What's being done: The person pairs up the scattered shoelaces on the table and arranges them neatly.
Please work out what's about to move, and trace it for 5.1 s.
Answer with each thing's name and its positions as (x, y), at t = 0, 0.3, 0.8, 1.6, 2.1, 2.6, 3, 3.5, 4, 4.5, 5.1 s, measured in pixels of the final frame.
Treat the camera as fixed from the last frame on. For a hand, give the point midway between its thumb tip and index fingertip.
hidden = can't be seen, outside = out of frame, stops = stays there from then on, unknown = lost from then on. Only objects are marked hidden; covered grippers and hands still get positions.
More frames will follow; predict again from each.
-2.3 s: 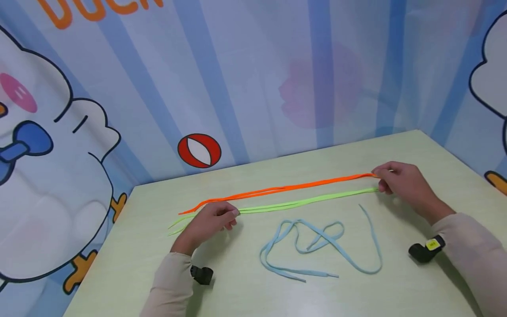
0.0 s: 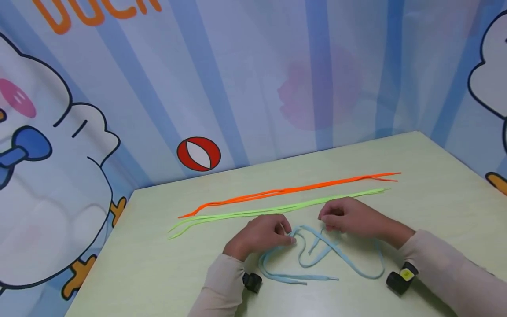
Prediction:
light blue shoelace: (318, 235) (318, 236) (315, 246) (316, 250) (315, 243) (312, 236) (309, 229) (302, 217) (296, 211) (290, 209) (285, 207)
left hand: (288, 231) (289, 233) (288, 233) (282, 230) (276, 224) (269, 222) (266, 220) (247, 210) (235, 201) (224, 198) (209, 205)
right hand: (315, 214) (313, 221) (314, 238) (325, 250) (329, 242) (328, 235) (330, 228) (332, 218) (329, 213) (329, 210) (330, 207)

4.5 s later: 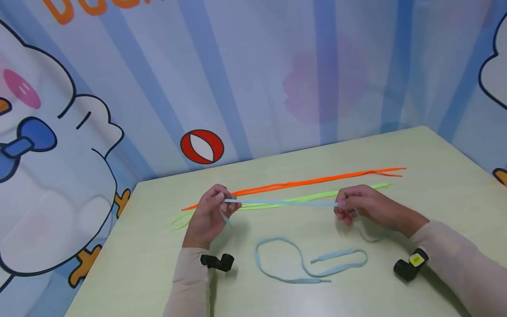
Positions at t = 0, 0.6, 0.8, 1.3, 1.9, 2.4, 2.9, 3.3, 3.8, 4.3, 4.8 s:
light blue shoelace: (293, 203) (288, 202) (286, 202) (283, 205) (283, 205) (284, 207) (287, 216) stops
left hand: (227, 192) (213, 199) (206, 199) (200, 204) (200, 208) (205, 211) (207, 214) (209, 214) (210, 219) (209, 214) (203, 203)
right hand: (333, 204) (334, 202) (333, 201) (335, 200) (339, 196) (350, 196) (358, 194) (362, 195) (365, 195) (372, 191) (371, 184)

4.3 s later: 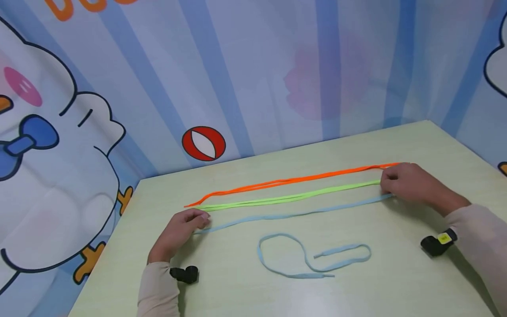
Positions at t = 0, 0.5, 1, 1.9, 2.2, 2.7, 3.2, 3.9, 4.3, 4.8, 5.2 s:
light blue shoelace: (304, 250) (304, 250) (304, 250) (304, 250) (304, 250) (304, 250) (303, 251) (303, 252) (301, 251) (300, 252) (293, 263)
left hand: (211, 211) (205, 200) (224, 203) (258, 213) (262, 217) (271, 222) (272, 232) (270, 236) (267, 234) (268, 230) (268, 227)
right hand: (375, 187) (374, 180) (360, 183) (335, 199) (326, 210) (321, 227) (325, 239) (329, 238) (331, 237) (325, 222) (324, 208)

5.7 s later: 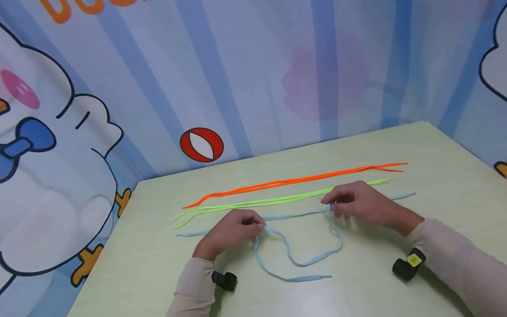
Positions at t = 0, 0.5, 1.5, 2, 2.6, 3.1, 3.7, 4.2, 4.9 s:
light blue shoelace: (291, 259) (286, 237) (272, 202) (272, 199) (273, 197) (278, 196) (281, 198) (285, 201) (289, 211)
left hand: (262, 222) (250, 213) (235, 207) (225, 204) (211, 200) (203, 202) (198, 206) (196, 212) (198, 219)
right hand: (320, 202) (331, 193) (347, 182) (348, 181) (350, 186) (362, 185) (367, 182) (372, 182) (378, 190)

